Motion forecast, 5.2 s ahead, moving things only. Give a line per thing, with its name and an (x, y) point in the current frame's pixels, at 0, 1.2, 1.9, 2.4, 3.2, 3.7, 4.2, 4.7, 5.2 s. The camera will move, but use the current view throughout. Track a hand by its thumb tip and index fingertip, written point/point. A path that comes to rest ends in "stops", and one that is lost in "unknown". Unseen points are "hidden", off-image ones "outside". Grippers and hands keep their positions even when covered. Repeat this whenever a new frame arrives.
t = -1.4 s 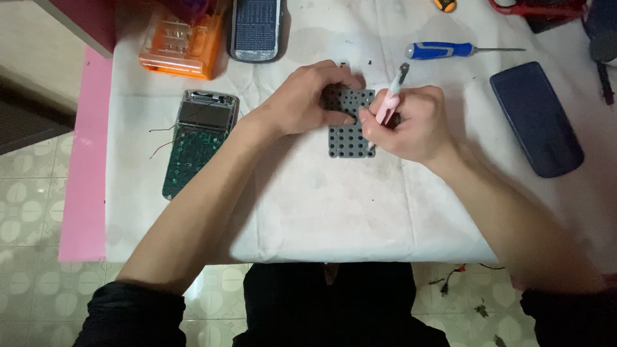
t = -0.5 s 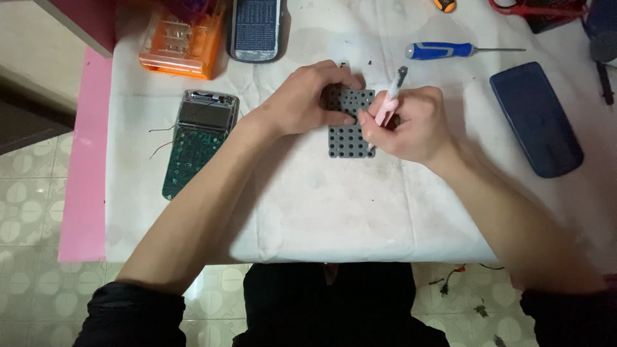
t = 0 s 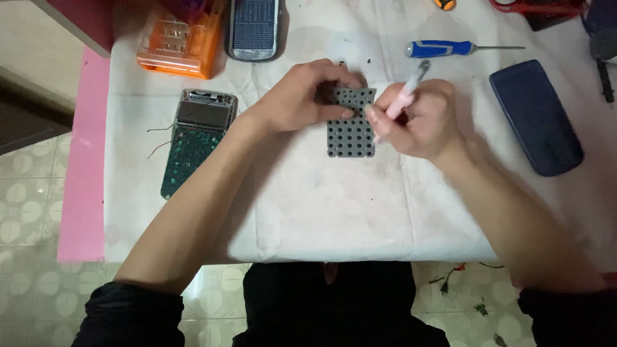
pink double-ended scraper tool: (401, 100) (439, 94) (418, 108) (416, 99) (397, 79) (390, 74) (387, 71) (390, 73) (393, 70)
gray rubber keypad membrane: (351, 123) (353, 133) (353, 133) (353, 133) (353, 133) (353, 133) (353, 133) (343, 106) (344, 107)
left hand: (349, 115)/(360, 90) (318, 105)/(343, 97) (335, 115)/(333, 102) (333, 117)/(336, 96) (325, 97)/(326, 76) (325, 85)/(326, 61) (321, 99)/(332, 51) (325, 112)/(330, 72) (321, 103)/(322, 66)
right hand: (373, 109)/(375, 120) (453, 75)/(415, 62) (392, 114)/(383, 103) (383, 97)/(375, 92) (359, 98)/(357, 85) (354, 86)/(354, 75) (351, 80)/(351, 69) (352, 84)/(354, 71) (359, 79)/(360, 67)

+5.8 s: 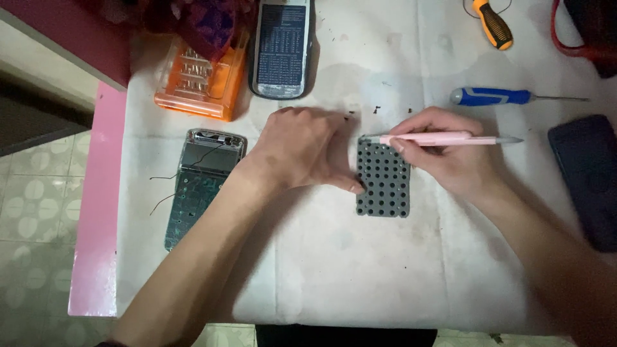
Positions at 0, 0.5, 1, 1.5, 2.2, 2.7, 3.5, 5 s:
pink double-ended scraper tool: (436, 139) (439, 140) (443, 125) (510, 112) (480, 127) (466, 132) (442, 145) (452, 132)
tiny black screw: (409, 111) (409, 111) (409, 111) (409, 111) (409, 111) (383, 125) stops
left hand: (365, 192)/(335, 148) (365, 194)/(327, 150) (333, 114)/(328, 110) (336, 133)/(343, 127) (337, 132)/(344, 129) (339, 131)/(345, 133) (361, 169)/(331, 154) (362, 173)/(332, 155)
right hand: (394, 142)/(392, 131) (395, 144)/(394, 131) (399, 127)/(398, 124) (465, 99)/(470, 99) (432, 114)/(436, 111) (421, 120)/(426, 113) (396, 142)/(396, 132) (402, 136)/(405, 129)

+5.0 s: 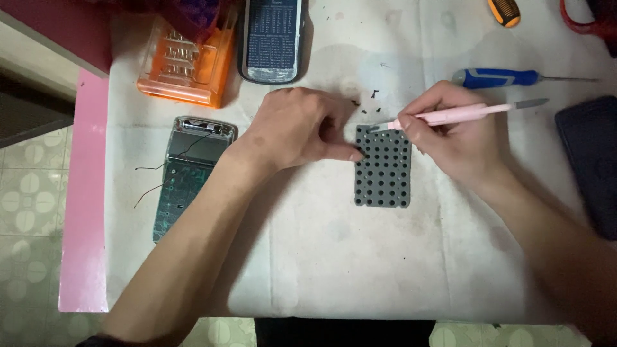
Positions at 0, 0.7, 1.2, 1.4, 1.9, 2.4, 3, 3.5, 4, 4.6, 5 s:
pink double-ended scraper tool: (453, 116) (453, 113) (452, 116) (454, 115) (449, 119) (454, 117) (444, 124) (444, 120) (441, 122) stops
right hand: (401, 121)/(404, 114) (400, 119)/(402, 111) (397, 120)/(400, 114) (403, 119)/(406, 114) (397, 128)/(398, 122) (400, 123)/(403, 116) (390, 133)/(390, 123) (392, 126)/(393, 115) (389, 130)/(393, 125) (388, 128)/(391, 123) (387, 128)/(387, 122)

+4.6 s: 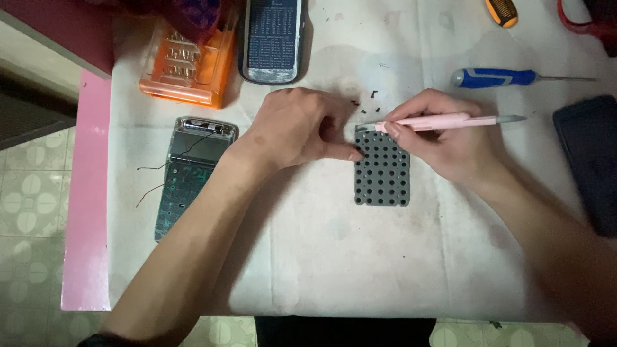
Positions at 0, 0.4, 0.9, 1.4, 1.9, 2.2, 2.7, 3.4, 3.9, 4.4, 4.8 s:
pink double-ended scraper tool: (436, 122) (436, 123) (456, 120) (447, 120) (463, 99) (457, 100) (465, 101) (469, 101) (466, 101) (461, 98) (455, 107)
left hand: (357, 160)/(323, 139) (357, 160)/(324, 138) (357, 160)/(323, 139) (361, 160)/(327, 143) (359, 161)/(326, 142) (360, 159)/(327, 142) (358, 159)/(326, 141) (358, 162)/(361, 127) (357, 161)/(373, 126) stops
right hand: (387, 128)/(390, 123) (386, 128)/(386, 122) (400, 125)/(405, 123) (395, 126)/(398, 120) (410, 106)/(416, 109) (404, 108)/(411, 109) (407, 102)/(412, 104) (413, 101)/(421, 109) (414, 105)/(419, 108) (409, 102)/(413, 103) (405, 112)/(407, 111)

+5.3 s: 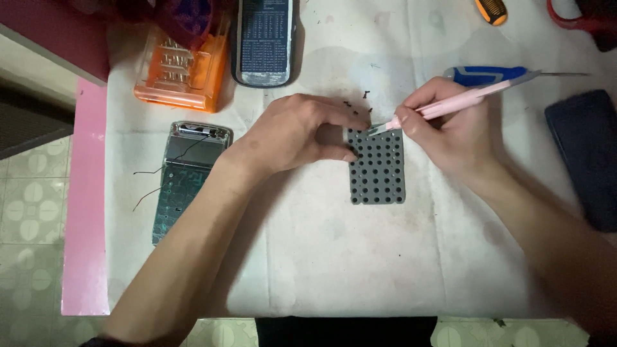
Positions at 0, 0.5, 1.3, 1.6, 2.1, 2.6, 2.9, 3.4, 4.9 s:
pink double-ended scraper tool: (450, 105) (462, 96) (457, 101) (460, 99) (448, 101) (447, 101) (456, 100) (461, 96) (471, 75)
left hand: (353, 160)/(366, 127) (351, 161)/(368, 125) (355, 160)/(368, 128) (355, 160)/(368, 127) (354, 161)/(368, 127) (354, 161)/(370, 127) (355, 161)/(369, 128) (355, 159)/(370, 126) (366, 169)/(359, 113)
right hand: (397, 109)/(402, 109) (410, 98)/(416, 103) (405, 101)/(411, 105) (404, 102)/(412, 107) (396, 110)/(405, 116) (399, 110)/(406, 115) (404, 106)/(410, 110) (408, 105)/(418, 109) (430, 72)/(437, 90)

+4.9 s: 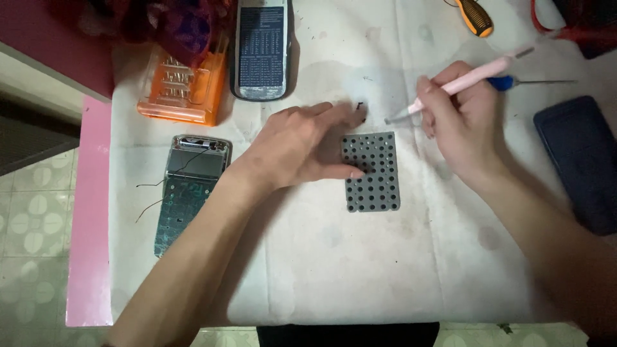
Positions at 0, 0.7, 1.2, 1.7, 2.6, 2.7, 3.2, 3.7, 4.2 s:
pink double-ended scraper tool: (459, 85) (449, 94) (443, 96) (448, 94) (448, 100) (441, 104) (435, 109) (442, 100) (440, 104)
left hand: (361, 178)/(353, 123) (342, 183)/(346, 135) (349, 181)/(347, 140) stops
right hand: (420, 83)/(428, 100) (393, 108)/(403, 111) (390, 113)/(400, 115) (392, 109)/(405, 111) (393, 112)/(405, 115) (387, 118)/(396, 119) (384, 117)/(395, 122) (393, 114)/(404, 117) (391, 115)/(402, 120)

